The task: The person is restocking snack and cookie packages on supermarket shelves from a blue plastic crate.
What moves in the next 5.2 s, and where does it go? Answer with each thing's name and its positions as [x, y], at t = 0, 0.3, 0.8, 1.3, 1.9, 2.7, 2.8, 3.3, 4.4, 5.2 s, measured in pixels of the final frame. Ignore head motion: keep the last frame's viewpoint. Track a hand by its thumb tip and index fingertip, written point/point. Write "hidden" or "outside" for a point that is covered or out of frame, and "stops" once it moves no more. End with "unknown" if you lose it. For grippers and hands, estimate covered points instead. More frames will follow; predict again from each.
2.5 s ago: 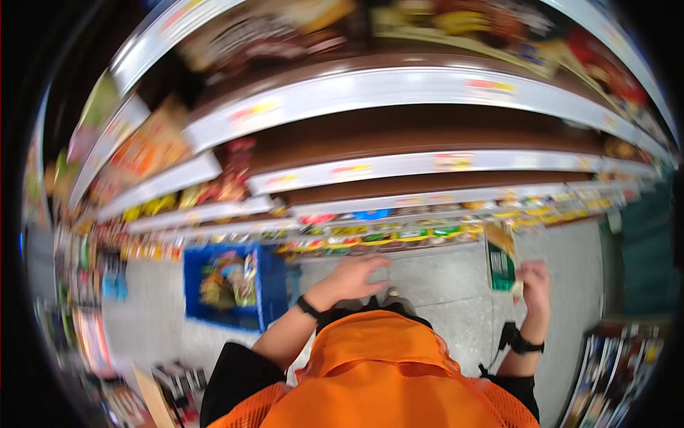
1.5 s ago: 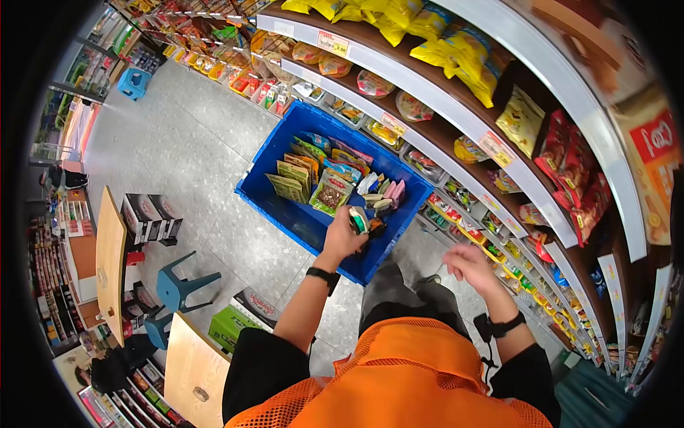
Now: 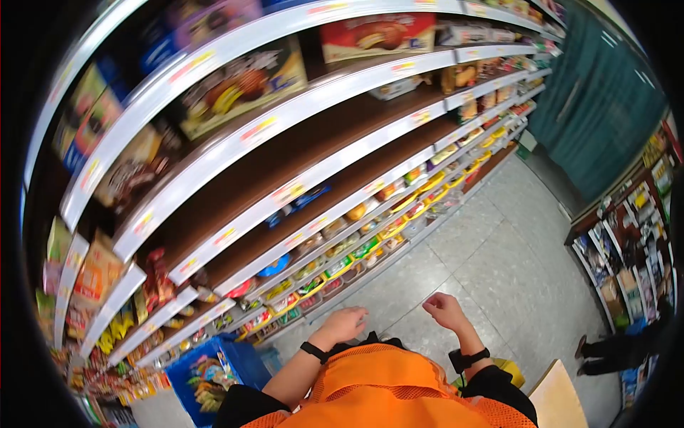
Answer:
white biscuit pack with blue ends: [470, 35] [470, 35] [470, 35] [470, 35] [456, 37] [459, 60] [484, 94] [421, 317] [299, 427] hidden
white biscuit pack with red ends: hidden [490, 29] [490, 29] [490, 29] [488, 36] [500, 58] [519, 83] [453, 239] [315, 372] [310, 371]
left hand: [363, 322]/[365, 311] [384, 307]/[386, 298] [446, 233]/[448, 229] [444, 198]/[447, 192] [428, 67]/[418, 30] [438, 89]/[436, 59] [465, 124]/[457, 98] [426, 330]/[416, 337] outside [296, 390]/[302, 396]
right hand: [424, 302]/[427, 303] [443, 307]/[444, 309] [480, 248]/[483, 249] [469, 193]/[469, 192] [489, 48]/[489, 29] [496, 63]/[501, 56] [516, 87]/[525, 83] [457, 244]/[444, 215] [334, 360]/[305, 356] [339, 365]/[310, 353]

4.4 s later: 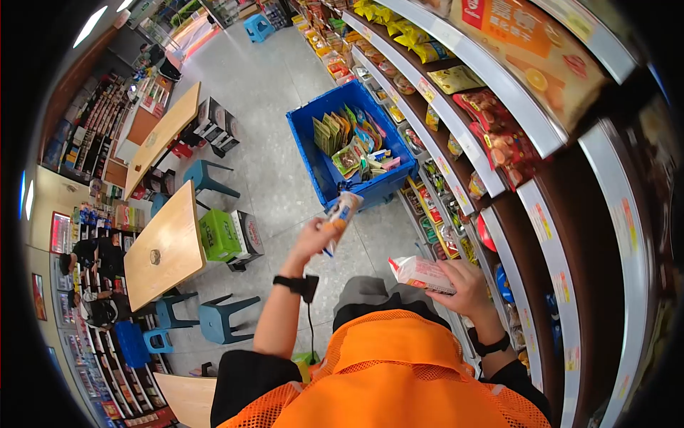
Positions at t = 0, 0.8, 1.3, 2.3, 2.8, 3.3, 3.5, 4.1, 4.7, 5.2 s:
white biscuit pack with blue ends: [339, 219] hidden hidden [364, 163] [364, 163] hidden hidden hidden hidden hidden
white biscuit pack with red ends: [424, 275] [420, 262] [399, 229] [364, 198] [355, 190] hidden hidden hidden hidden hidden
left hand: [337, 224]/[329, 223] [369, 198]/[361, 202] [375, 191]/[370, 202] [354, 197]/[351, 197] [353, 187]/[349, 193] [291, 202]/[307, 186] [302, 352]/[302, 403] unknown
right hand: [431, 290]/[441, 262] [421, 290]/[439, 261] [402, 245]/[413, 220] [407, 260]/[414, 247] [417, 265]/[425, 258] [454, 293]/[462, 295] [458, 349]/[462, 353] unknown

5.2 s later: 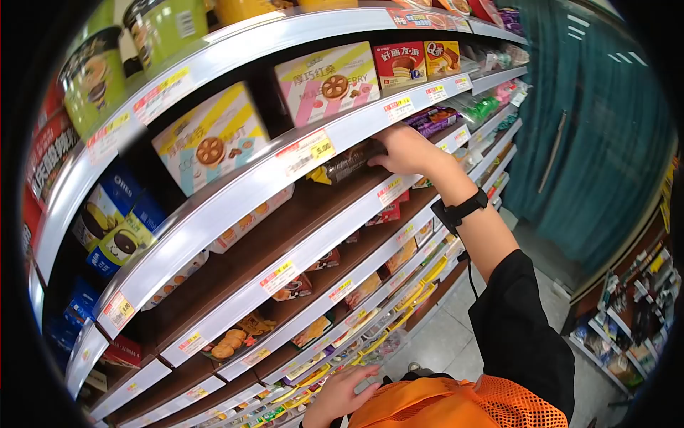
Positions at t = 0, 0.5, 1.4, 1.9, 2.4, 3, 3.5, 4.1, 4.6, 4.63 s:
brown cookie pack with yellow ends: [347, 163] [347, 173] [377, 334] [396, 365] [387, 407] outside outside outside outside outside
purple cookie pack: [433, 121] [433, 121] [417, 130] [410, 150] [447, 267] outside outside outside outside outside
left hand: [377, 382]/[376, 365] [364, 339]/[352, 314] [361, 358]/[354, 340] [379, 379]/[370, 365] [382, 411]/[373, 402] outside outside outside outside outside
right hand: [373, 160]/[361, 134] [371, 179]/[358, 149] [420, 153]/[408, 140] [422, 152]/[411, 132] [451, 262]/[453, 247] outside outside outside stops

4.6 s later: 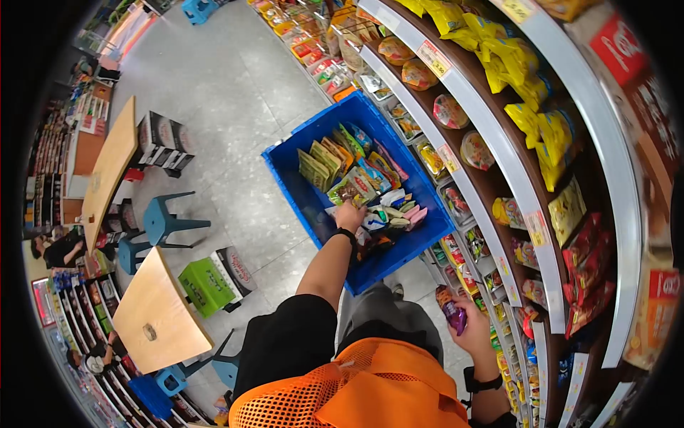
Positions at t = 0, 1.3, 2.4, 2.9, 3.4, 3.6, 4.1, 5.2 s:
purple cookie pack: [451, 310] [392, 223] hidden hidden hidden hidden hidden hidden
green and tan snack pouch: [312, 170] [312, 170] [312, 170] [312, 170] [312, 170] [320, 152] [346, 171] outside
left hand: [367, 206]/[351, 203] [350, 272]/[346, 261] [334, 265]/[333, 248] [246, 267]/[242, 254] [222, 223]/[221, 211] [209, 207]/[209, 196] [224, 141]/[229, 131] [339, 18]/[360, 16]
right hand: [447, 322]/[456, 304] [395, 227]/[402, 217] [418, 310]/[422, 306] [363, 230]/[368, 228] [346, 179]/[348, 175] [344, 177]/[346, 175] [342, 205]/[347, 206] [374, 20]/[375, 16]

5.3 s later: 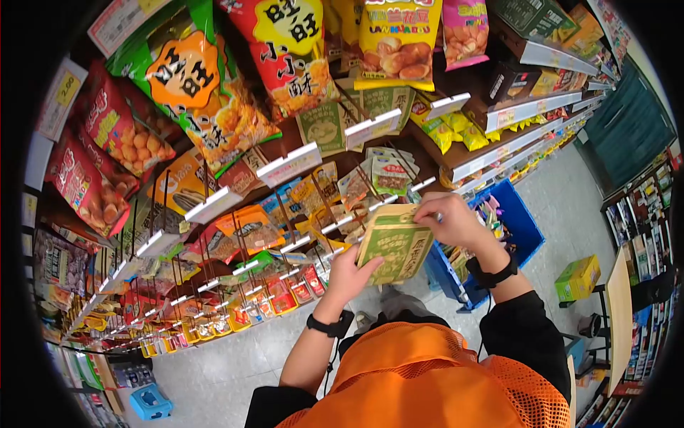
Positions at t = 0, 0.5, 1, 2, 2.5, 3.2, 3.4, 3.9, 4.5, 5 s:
green and tan snack pouch: [395, 244] [388, 196] [390, 171] [421, 131] stops
green and tan snack pouch: hidden hidden hidden hidden [458, 270] [441, 275] [459, 271] [489, 257] [364, 234] [365, 202]
white hinged price tag: [448, 105] [457, 121] [433, 128] [452, 120] stops
white hinged price tag: [373, 127] [373, 127] [373, 127] [373, 127] [373, 127] [373, 127] [373, 127] [373, 127] [376, 150] [383, 148]
left hand: [377, 263]/[370, 248] [370, 218]/[365, 209] [386, 202]/[380, 190] [370, 201]/[368, 192] [368, 313]/[364, 301] [371, 357]/[359, 343] [373, 351]/[361, 338] [415, 294]/[410, 272] [360, 252]/[348, 238] [364, 218]/[354, 201]
right hand: [418, 218]/[415, 213] [420, 166]/[436, 136] [402, 189]/[412, 139] [462, 223]/[463, 211] [462, 284]/[462, 281] [423, 287]/[421, 287] [439, 290]/[439, 291] [489, 259]/[486, 259] [383, 195]/[379, 166] [371, 199]/[376, 158]

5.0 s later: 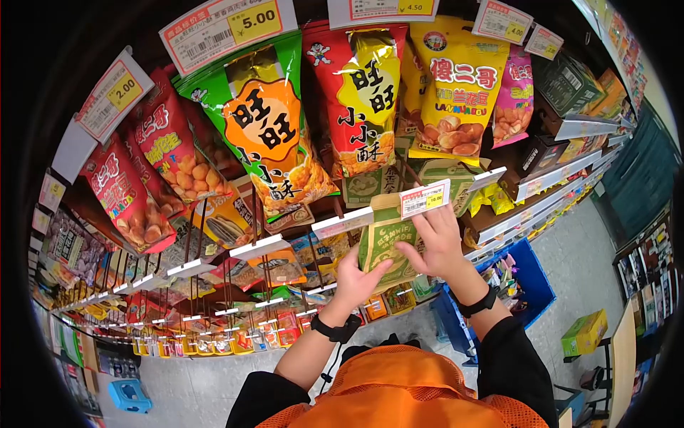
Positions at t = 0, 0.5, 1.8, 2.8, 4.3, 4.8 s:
green and tan snack pouch: [393, 244] [397, 234] [364, 230] stops
red and tan peanut pouch: hidden hidden [460, 313] [441, 338] [338, 310] [322, 284]
white hinged price tag: [424, 199] [419, 202] [329, 240] stops
white hinged price tag: [342, 223] [342, 223] [342, 223] [342, 223] [342, 223] [288, 261]
left hand: [389, 259]/[380, 242] [397, 257]/[387, 238] [363, 282]/[366, 276] [411, 389]/[405, 376] [330, 325]/[322, 305] [324, 298]/[308, 283]
right hand: [399, 242]/[409, 204] [396, 243]/[410, 197] [471, 315]/[470, 313] [451, 328]/[451, 332] [363, 278]/[365, 269] [334, 286]/[336, 248]

